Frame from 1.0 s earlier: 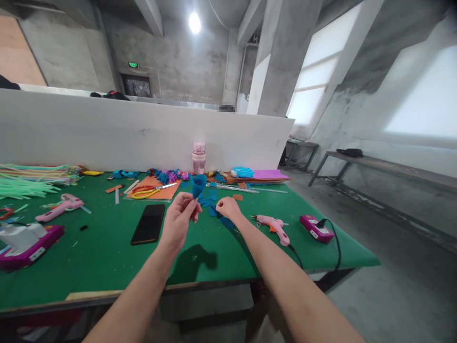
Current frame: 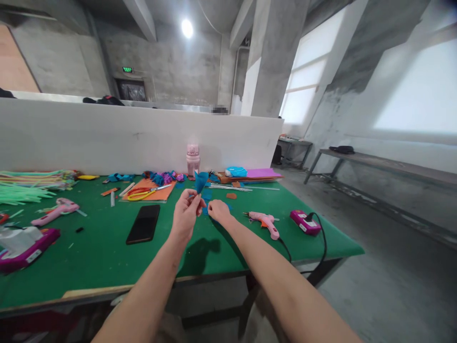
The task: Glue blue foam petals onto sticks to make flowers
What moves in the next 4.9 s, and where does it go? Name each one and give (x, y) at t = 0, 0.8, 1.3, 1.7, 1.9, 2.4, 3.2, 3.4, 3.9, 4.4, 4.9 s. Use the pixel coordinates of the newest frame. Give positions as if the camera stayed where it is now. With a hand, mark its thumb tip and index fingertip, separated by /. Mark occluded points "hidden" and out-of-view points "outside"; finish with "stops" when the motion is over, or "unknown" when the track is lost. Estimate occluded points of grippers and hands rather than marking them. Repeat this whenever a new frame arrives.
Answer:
blue foam flower on a stick: (201, 181) (197, 180) (205, 199) (225, 209) (227, 211) (223, 214) stops
blue foam petal: hidden (217, 201) (221, 223) (223, 235) (220, 238) stops
pink hot glue gun: (266, 221) (266, 221) (266, 221) (266, 221) (266, 221) (266, 220) (248, 226) (246, 227) (242, 228) stops
left hand: (202, 195)/(198, 196) (200, 193)/(195, 195) (224, 212)/(217, 214) (224, 225)/(222, 228) (225, 228)/(222, 231) (220, 232)/(217, 233) stops
right hand: (211, 210)/(209, 211) (218, 200)/(218, 203) (227, 216)/(226, 220) (229, 229)/(233, 229) (261, 212)/(263, 217) (269, 226)/(272, 229) (249, 235)/(243, 229) (248, 237)/(242, 232) (245, 240)/(241, 238) (244, 242)/(238, 232) (244, 241)/(237, 229)

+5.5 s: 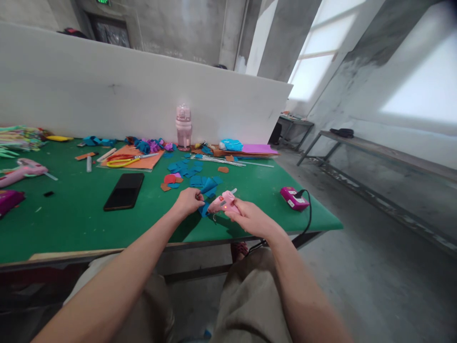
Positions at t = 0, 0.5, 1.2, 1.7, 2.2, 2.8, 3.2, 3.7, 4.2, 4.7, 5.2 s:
pink hot glue gun: (224, 200) (225, 200) (228, 200) (229, 199) (228, 199) (226, 200) (228, 199) (228, 199) (234, 197) (229, 201) (234, 196)
right hand: (228, 213)/(222, 205) (228, 212)/(223, 206) (230, 210)/(227, 206) (231, 210)/(227, 204) (231, 209)/(226, 204) (229, 211)/(226, 208) (230, 210)/(227, 204) (231, 209)/(228, 204) (234, 205)/(229, 202) (230, 209)/(226, 207) (234, 201)/(230, 206)

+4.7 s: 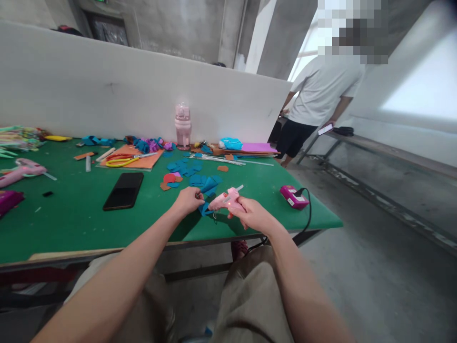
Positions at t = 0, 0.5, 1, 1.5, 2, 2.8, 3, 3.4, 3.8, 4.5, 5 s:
blue foam flower on a stick: (209, 185) (208, 184) (203, 179) (198, 171) (197, 168) (200, 163) (203, 162) (210, 168) (213, 183) (220, 180) (220, 178)
blue foam petal: (206, 210) (206, 210) (206, 210) (206, 210) (206, 210) (219, 184) (227, 176) (231, 172) (233, 170) (228, 173) (226, 176)
pink hot glue gun: (229, 199) (233, 195) (233, 194) (248, 186) (253, 192) (258, 195) stops
left hand: (202, 202)/(202, 203) (205, 199)/(203, 200) (206, 198)/(200, 196) (204, 191)/(198, 191) (202, 190)/(197, 189) (202, 179)/(200, 186) (203, 179)/(204, 185) (212, 185)/(207, 187) (214, 191)/(208, 196) (221, 195)/(218, 197) (219, 194)/(216, 194)
right hand: (230, 207)/(226, 205) (234, 200)/(231, 205) (234, 198)/(231, 202) (247, 194)/(244, 192) (253, 187)/(257, 193) (225, 187)/(224, 190) (232, 181)/(229, 185) (237, 177)/(233, 180) (239, 176)/(235, 178) (231, 180)/(228, 181) (230, 181)/(226, 182)

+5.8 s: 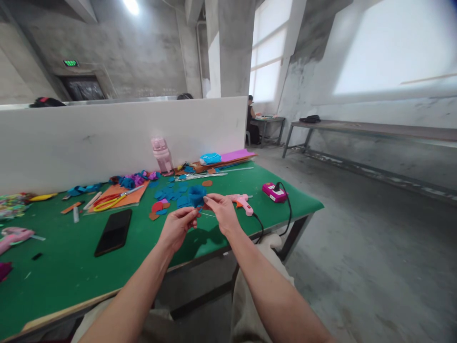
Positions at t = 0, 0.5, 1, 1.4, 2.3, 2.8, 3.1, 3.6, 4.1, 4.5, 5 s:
blue foam flower on a stick: (196, 196) (197, 196) (197, 196) (197, 196) (197, 193) (190, 198) stops
left hand: (199, 212)/(198, 212) (199, 212)/(198, 212) (198, 211)/(198, 212) (198, 212)/(198, 211) (198, 211)/(199, 209) (184, 204)/(187, 203) (183, 205)/(186, 204) (187, 207)/(190, 203) (193, 212)/(192, 213) stops
right hand: (203, 198)/(203, 200) (203, 197)/(202, 199) (203, 198)/(201, 200) (202, 198)/(200, 201) (194, 204)/(193, 201) (190, 210)/(189, 209) (189, 211)/(190, 207) (191, 212)/(190, 208) (194, 211)/(196, 216) (195, 210)/(195, 215) (194, 208)/(193, 216)

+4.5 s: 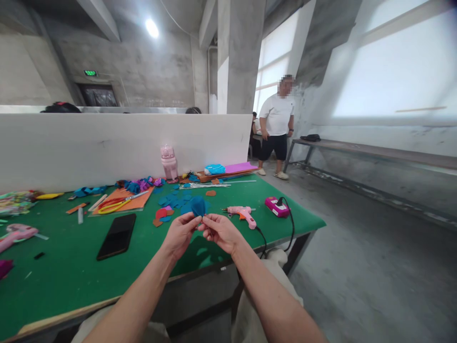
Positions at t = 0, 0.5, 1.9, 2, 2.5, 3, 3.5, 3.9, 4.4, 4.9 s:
blue foam flower on a stick: (199, 207) (196, 206) (191, 205) (190, 205) (188, 205) (191, 206) (188, 206) stops
pink hot glue gun: (243, 213) (243, 213) (243, 213) (243, 213) (243, 213) (242, 212) (235, 196) (221, 205) (213, 209) (211, 209)
right hand: (203, 218)/(202, 223) (202, 216)/(199, 224) (200, 219)/(195, 209) (204, 215)/(199, 207) (248, 203)/(244, 204) (244, 216)/(243, 216) (238, 207)/(235, 204) (222, 217)/(220, 204) (216, 222)/(214, 209) (215, 223)/(212, 212)

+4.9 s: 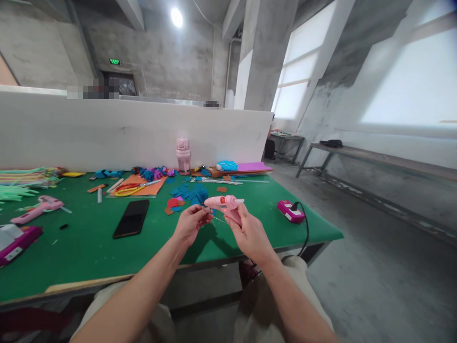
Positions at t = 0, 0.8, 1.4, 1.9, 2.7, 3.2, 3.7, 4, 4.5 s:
right hand: (229, 218)/(227, 207) (229, 217)/(226, 205) (229, 218)/(226, 207) (228, 218)/(226, 206) (228, 219)/(226, 209) (228, 219)/(226, 212) (229, 219)/(226, 212) (229, 219)/(225, 211) (236, 213)/(234, 200)

